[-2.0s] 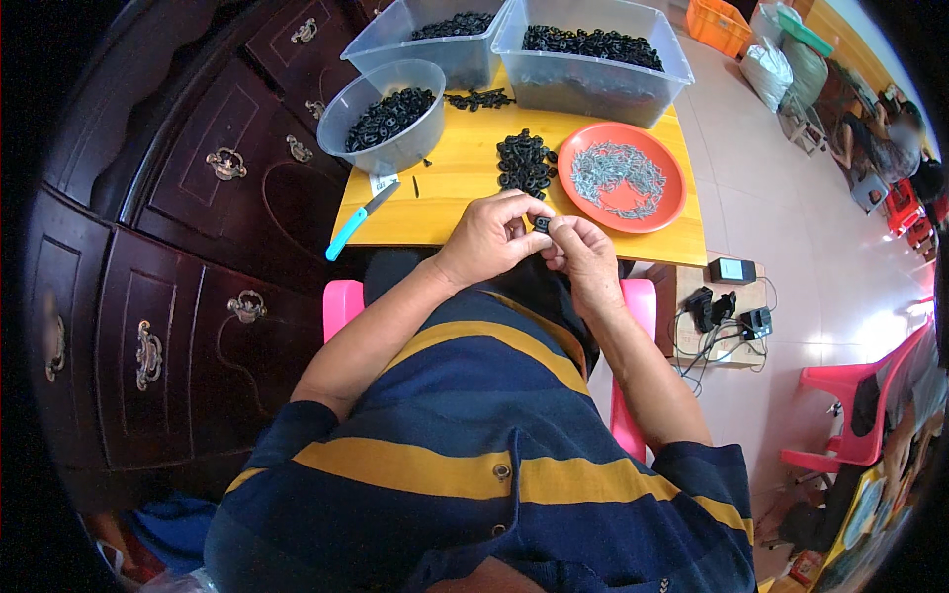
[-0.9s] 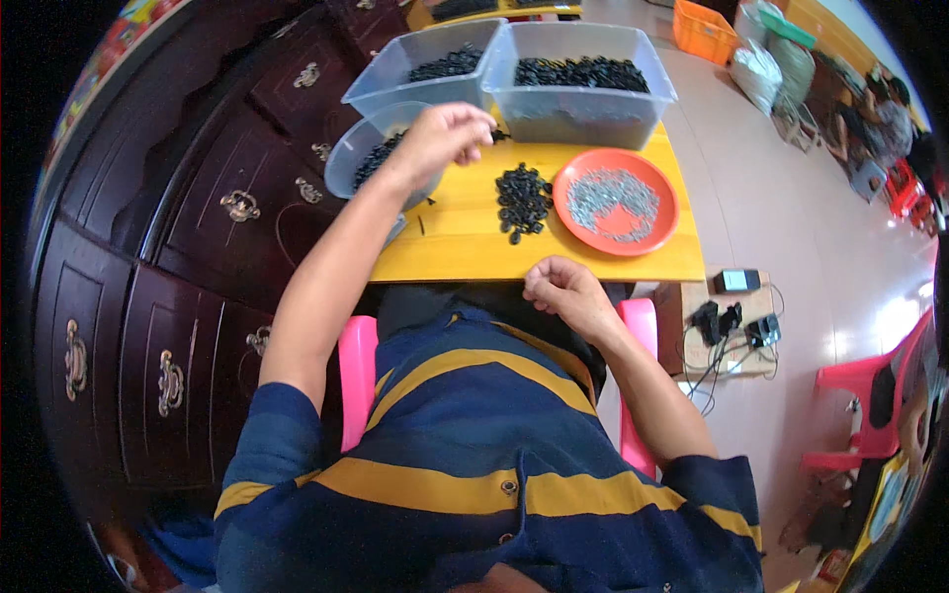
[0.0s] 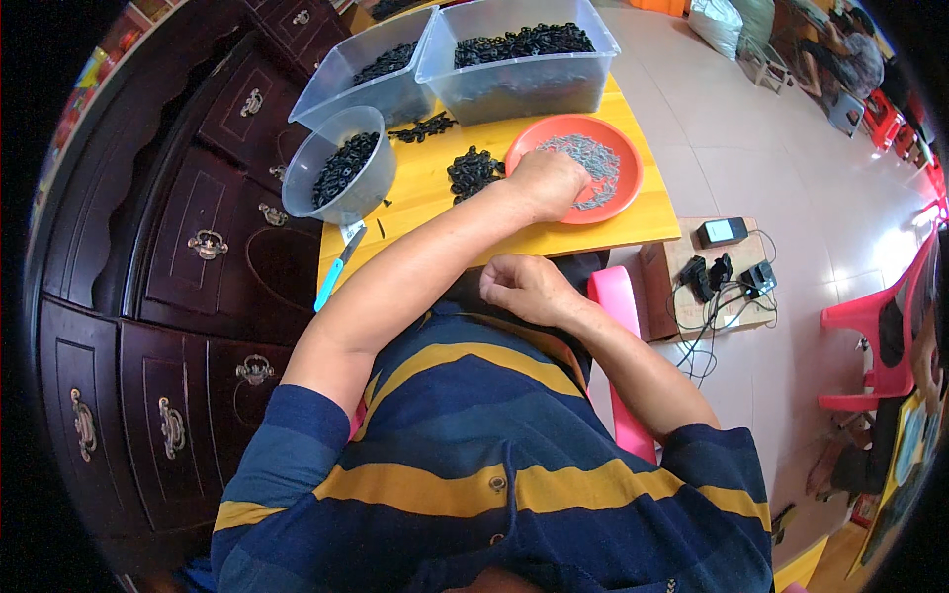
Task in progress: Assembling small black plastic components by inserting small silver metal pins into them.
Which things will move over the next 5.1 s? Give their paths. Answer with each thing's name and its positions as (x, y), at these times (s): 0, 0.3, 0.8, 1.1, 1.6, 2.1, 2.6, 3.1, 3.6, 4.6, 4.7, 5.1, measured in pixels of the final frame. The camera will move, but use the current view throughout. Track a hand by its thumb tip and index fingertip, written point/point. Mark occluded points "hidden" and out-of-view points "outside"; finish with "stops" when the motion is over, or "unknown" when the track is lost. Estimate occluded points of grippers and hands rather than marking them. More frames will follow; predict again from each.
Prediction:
small black plastic ring piece: (473, 224) (473, 224) (473, 224) (476, 223) (498, 242) (496, 241) (491, 236) (485, 245) (484, 250) stops
left hand: (564, 194)/(568, 196) (556, 187)/(560, 186) (471, 207)/(478, 202) (469, 225)/(482, 214) (483, 255)/(497, 238) (483, 256)/(481, 250) (474, 244)/(474, 241) (469, 243)/(476, 238) (474, 241)/(476, 228) (482, 252)/(484, 235) (482, 252)/(484, 233) (479, 249)/(481, 227)
right hand: (489, 292)/(493, 290) (489, 294)/(495, 291) (493, 289)/(496, 286) (495, 289)/(498, 285) (511, 260)/(520, 260) (504, 245)/(514, 240) (501, 240)/(511, 235) (496, 242)/(496, 239) (495, 245)/(489, 240) (496, 250)/(503, 245) stops

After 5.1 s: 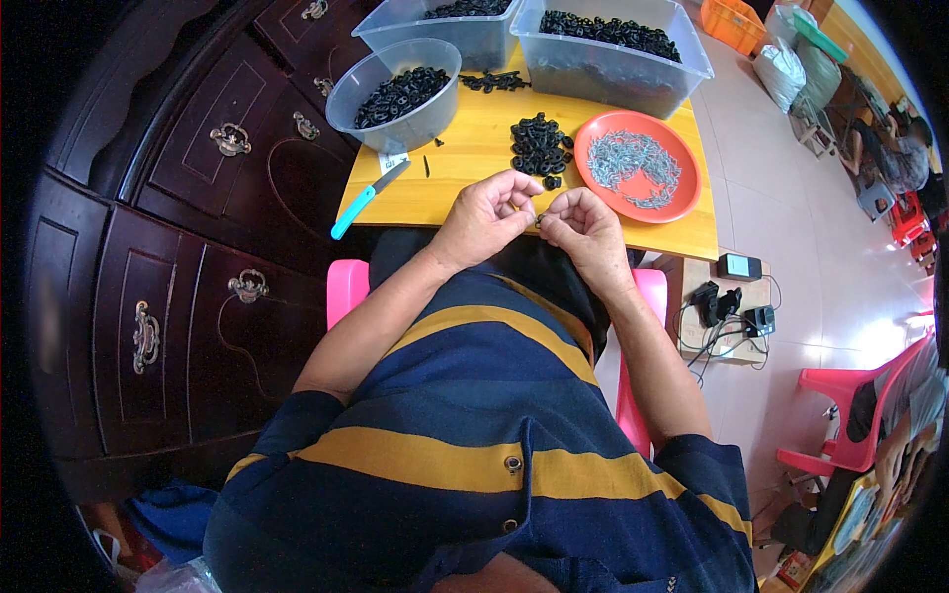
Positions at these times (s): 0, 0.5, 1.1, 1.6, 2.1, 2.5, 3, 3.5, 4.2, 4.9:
small black plastic ring piece: (540, 221) (553, 213) (566, 205) (566, 206) (556, 213) (550, 217) (547, 215) (543, 214) (549, 205) (549, 208)
small black plastic buckle frame: (529, 188) (529, 188) (523, 189) (519, 189) (532, 203) (536, 206) (542, 214) (540, 214) (547, 205) (547, 208)
small silver metal pin: (535, 216) (551, 210) (565, 204) (564, 204) (554, 211) (550, 216) hidden hidden hidden hidden
left hand: (532, 215)/(539, 194) (525, 208)/(533, 181) (527, 197)/(523, 188) (525, 205)/(523, 191) (531, 214)/(538, 195) (532, 219)/(541, 199) (539, 224)/(547, 209) (541, 224)/(550, 208) (555, 216)/(554, 196) (552, 219)/(554, 196)
right hand: (544, 220)/(553, 213) (555, 212)/(561, 205) (572, 201)/(570, 191) (572, 202)/(572, 192) (563, 209)/(561, 199) (555, 213)/(557, 204) (553, 215)/(557, 208) (551, 214)/(555, 210) (565, 201)/(568, 201) (563, 201)/(569, 201)

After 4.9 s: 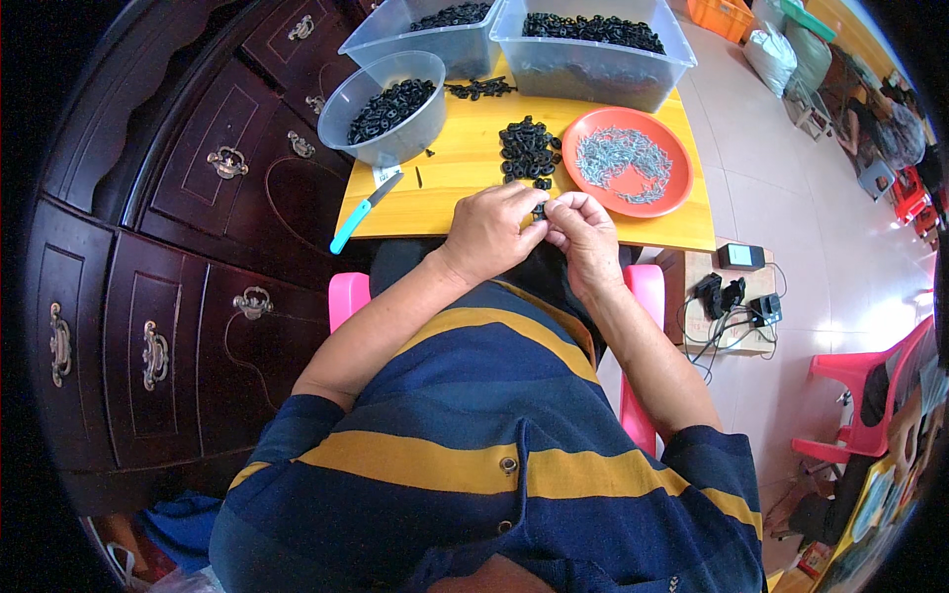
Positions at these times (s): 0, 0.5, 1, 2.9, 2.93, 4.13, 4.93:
left hand: (543, 221)/(543, 198) (538, 220)/(541, 203) (545, 222)/(544, 198) (532, 219)/(539, 200) (532, 219)/(539, 200) (524, 205)/(538, 198) (523, 208)/(534, 199)

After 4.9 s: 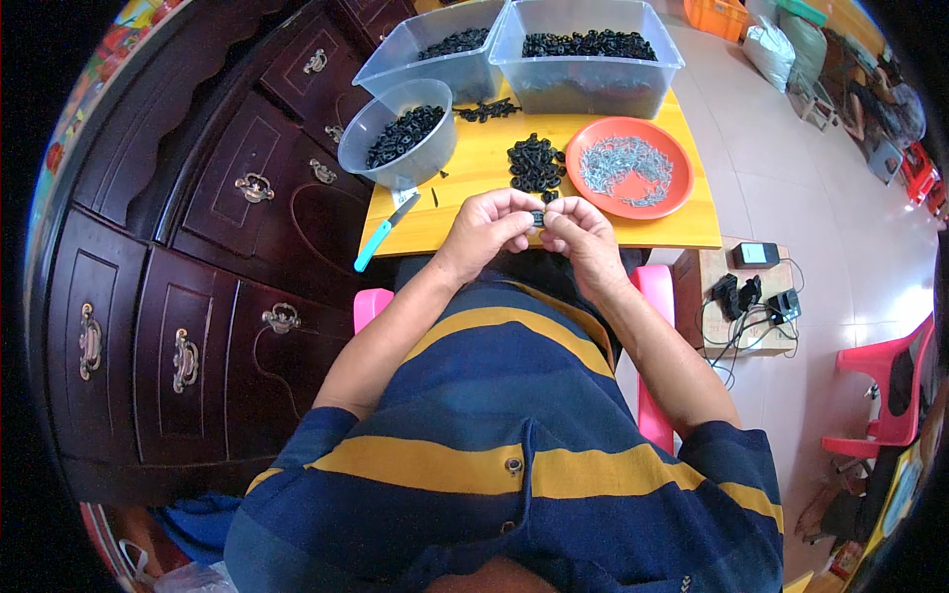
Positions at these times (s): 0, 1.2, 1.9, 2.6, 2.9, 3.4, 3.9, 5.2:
small black plastic ring piece: (538, 218) (492, 180) (502, 270) hidden hidden hidden hidden hidden
small black plastic buckle frame: (537, 218) (492, 180) (502, 270) hidden hidden hidden hidden hidden
left hand: (530, 218)/(541, 209) (481, 176)/(501, 168) (501, 253)/(508, 257) (523, 197)/(527, 190) (542, 211)/(547, 195) (544, 204)/(546, 188) (555, 208)/(552, 201) (540, 232)/(544, 225)
right hand: (549, 217)/(550, 212) (552, 211)/(553, 213) (550, 224)/(553, 225) (543, 231)/(544, 230) (532, 245)/(535, 243) (531, 249)/(533, 246) (533, 249)/(536, 246) (552, 221)/(551, 224)

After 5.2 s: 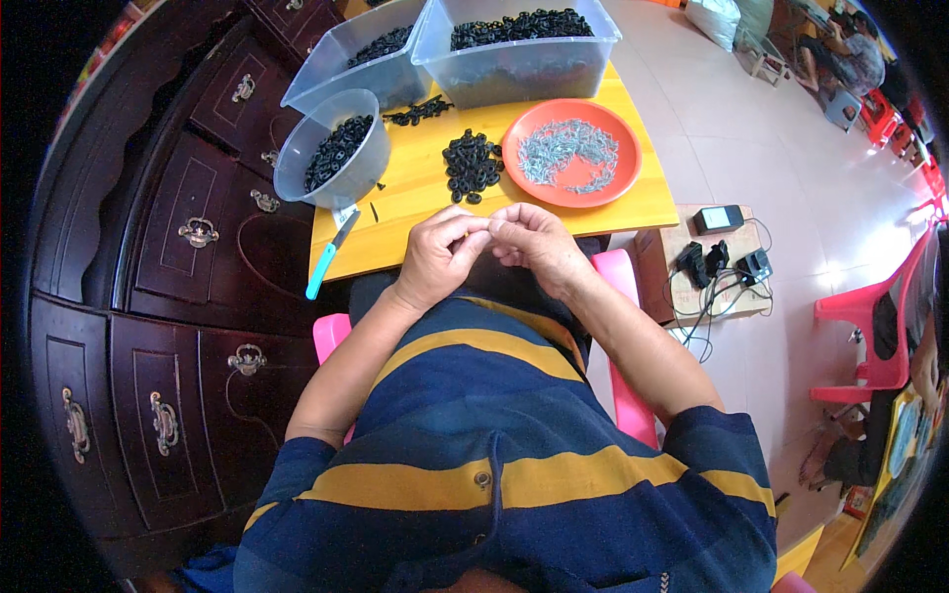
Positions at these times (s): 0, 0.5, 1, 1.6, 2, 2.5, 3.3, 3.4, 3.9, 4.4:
left hand: (483, 234)/(487, 227) (541, 191)/(540, 185) (571, 183)/(573, 181) (559, 171)/(552, 171) (552, 165)/(544, 163) (546, 176)/(541, 172) (561, 179)/(558, 177) (563, 179)/(558, 178) (504, 192)/(505, 193) (480, 228)/(484, 227)
right hand: (494, 221)/(495, 224) (476, 280)/(475, 274) (479, 275)/(476, 269) (479, 272)/(478, 260) (479, 270)/(478, 261) (480, 271)/(478, 263) (481, 269)/(478, 261) (481, 269)/(479, 260) (477, 255)/(474, 249) (490, 231)/(488, 236)

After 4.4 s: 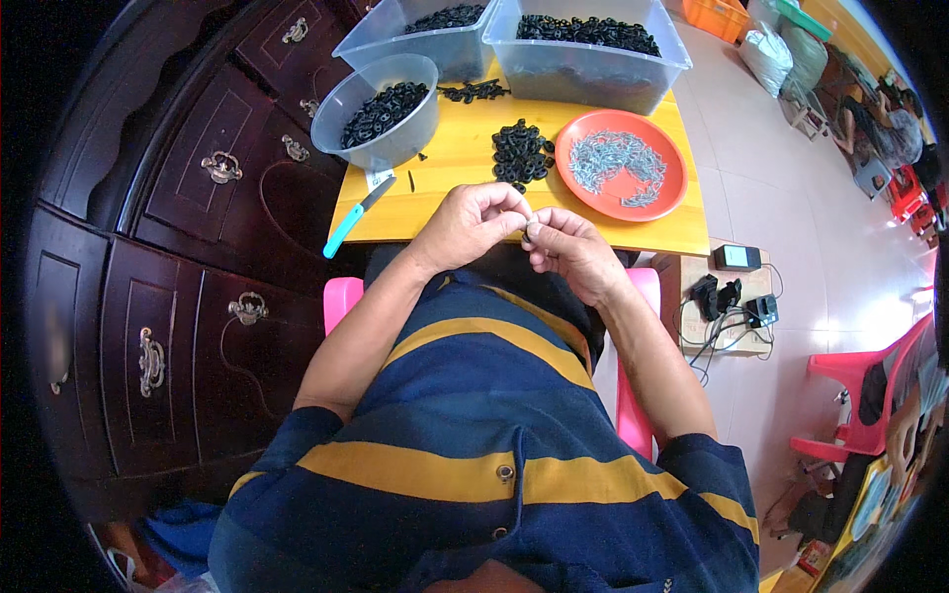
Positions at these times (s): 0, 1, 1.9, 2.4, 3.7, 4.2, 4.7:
small black plastic ring piece: (526, 237) (528, 236) (530, 236) (530, 235) (530, 218) stops
right hand: (533, 225)/(529, 229) (535, 223)/(532, 228) (537, 223)/(529, 225) (536, 225)/(529, 229) (532, 221)/(532, 208) (529, 222)/(535, 211) (528, 227)/(536, 216)

